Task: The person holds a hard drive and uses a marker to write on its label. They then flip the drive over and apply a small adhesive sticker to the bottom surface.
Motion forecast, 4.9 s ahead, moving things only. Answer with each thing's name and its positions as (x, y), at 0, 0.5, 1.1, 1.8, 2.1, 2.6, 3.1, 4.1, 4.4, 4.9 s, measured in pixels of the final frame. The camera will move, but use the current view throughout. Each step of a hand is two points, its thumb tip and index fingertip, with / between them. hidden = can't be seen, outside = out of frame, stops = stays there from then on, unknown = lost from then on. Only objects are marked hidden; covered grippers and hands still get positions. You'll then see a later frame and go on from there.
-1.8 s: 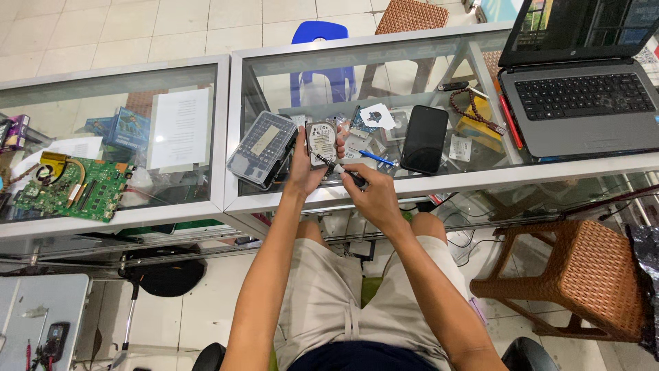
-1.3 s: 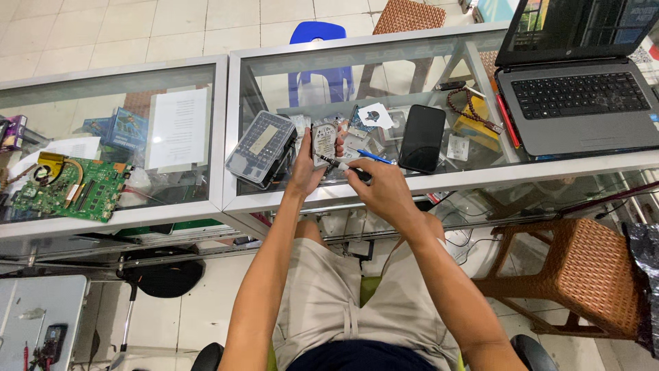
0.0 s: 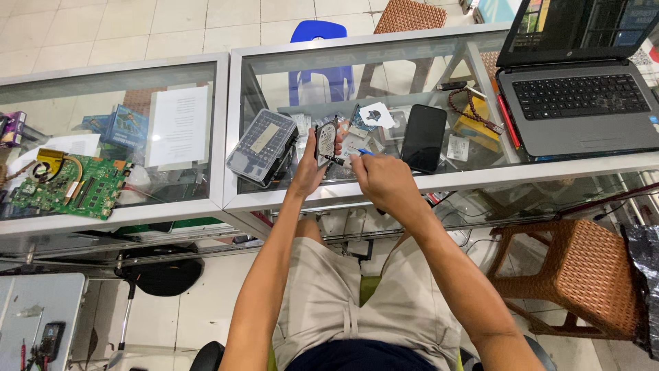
black and silver marker-like screwdriver: (354, 167) (353, 167) (353, 168) (353, 168) (353, 167) (354, 168) (355, 169) (370, 162) (375, 159) (376, 157)
left hand: (311, 138)/(338, 134) (311, 139)/(338, 135) (309, 140)/(337, 137) (311, 140)/(338, 136) (310, 142)/(337, 139) (312, 140)/(339, 137) (313, 139)/(340, 136) (289, 132)/(332, 133) stops
right hand: (354, 165)/(367, 175) (353, 167)/(364, 178) (346, 175)/(361, 163) (351, 176)/(360, 164) (353, 177)/(362, 166) (351, 170)/(363, 176) (356, 168)/(364, 181) (367, 169)/(369, 169) (375, 164)/(376, 167) (377, 163)/(378, 165)

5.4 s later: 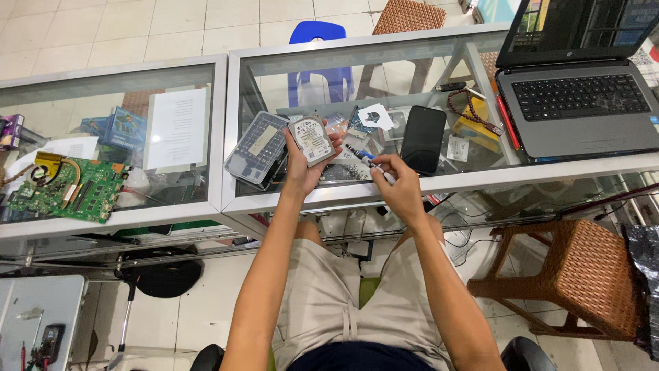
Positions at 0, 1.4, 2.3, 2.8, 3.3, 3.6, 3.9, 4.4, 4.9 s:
black and silver marker-like screwdriver: (374, 166) (363, 172) (363, 170) stops
right hand: (375, 175)/(373, 166) (362, 177)/(363, 179) (362, 172)/(363, 176) (358, 176)/(366, 181) (360, 170)/(370, 174) (363, 165)/(371, 181) (354, 174)/(367, 168) (361, 166)/(371, 178) (358, 170)/(372, 176)

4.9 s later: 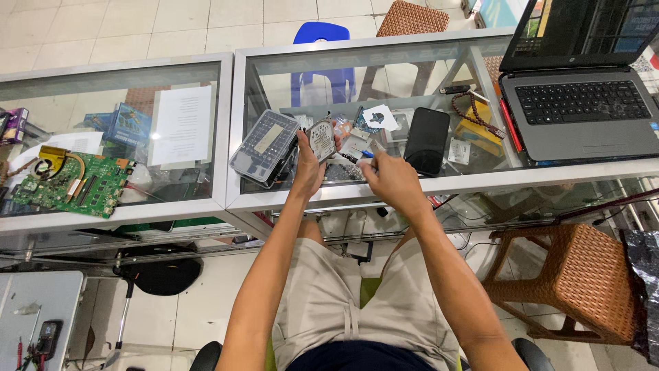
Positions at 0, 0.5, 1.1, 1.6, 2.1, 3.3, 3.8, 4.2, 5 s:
black and silver marker-like screwdriver: (367, 166) (367, 166) (369, 166) (368, 167) (373, 165) (383, 158) (380, 159) (354, 184) (351, 186)
right hand: (362, 169)/(376, 176) (361, 173)/(377, 165) (366, 173)/(379, 175) (365, 177)/(378, 166) (372, 173)/(375, 173) (385, 163)/(386, 166) (382, 166)/(382, 166) (356, 192)/(353, 184) (352, 192)/(352, 188)

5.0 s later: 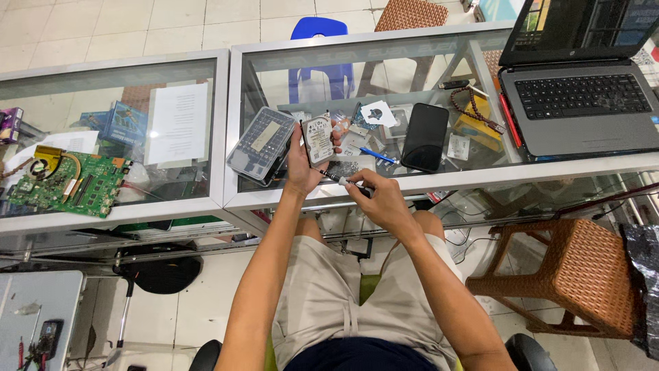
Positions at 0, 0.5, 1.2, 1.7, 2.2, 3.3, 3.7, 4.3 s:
right hand: (350, 190)/(350, 186) (346, 190)/(349, 186) (345, 182)/(358, 188) (348, 177)/(361, 188) (345, 181)/(360, 182) (344, 177)/(359, 181) (342, 188)/(355, 175) (348, 185)/(360, 178)

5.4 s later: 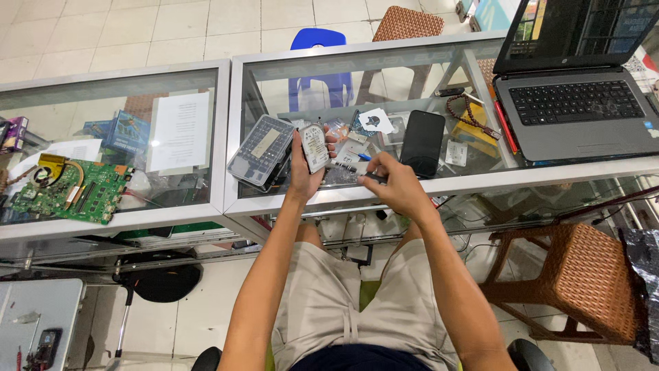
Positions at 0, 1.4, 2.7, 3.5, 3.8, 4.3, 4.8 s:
silver and black laptop hard drive: (314, 148) (317, 149) (330, 138) (333, 142) (334, 143) (331, 144) (336, 151)
black and silver marker-like screwdriver: (366, 175) (373, 144) (390, 117) stops
left hand: (294, 137)/(328, 131) (298, 139)/(334, 138) (328, 145)/(329, 129) (334, 151)/(333, 132) (334, 152)/(334, 132) (329, 148)/(333, 134) (347, 158)/(338, 140)
right hand: (365, 186)/(371, 175) (376, 158)/(370, 161) (326, 159)/(333, 138) (332, 161)/(339, 137) (332, 161)/(339, 137) (331, 160)/(338, 139) (349, 148)/(347, 137)

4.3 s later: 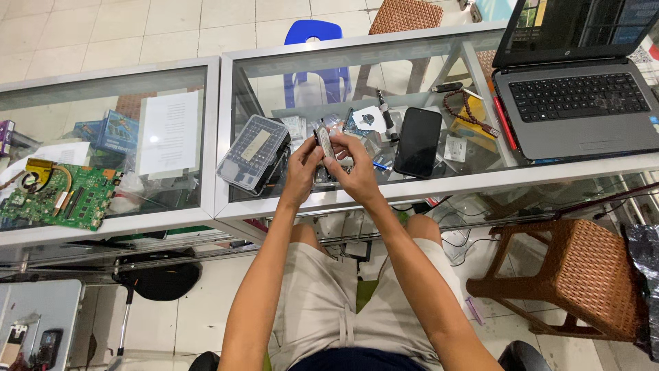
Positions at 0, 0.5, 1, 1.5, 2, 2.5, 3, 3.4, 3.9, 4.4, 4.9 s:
left hand: (323, 151)/(327, 136) (342, 161)/(332, 142) (341, 163)/(332, 145) (343, 167)/(329, 145) (344, 168)/(328, 148) (340, 163)/(328, 146) (336, 158)/(323, 139) (335, 157)/(319, 133) (334, 156)/(321, 130) stops
right hand: (324, 163)/(332, 141) (343, 152)/(340, 140) (346, 153)/(343, 146) (352, 154)/(349, 149) (356, 157)/(351, 151) (351, 153)/(349, 142) (337, 161)/(337, 145) (336, 164)/(337, 146) (337, 163)/(337, 147) (334, 164)/(325, 133) (326, 167)/(318, 135)

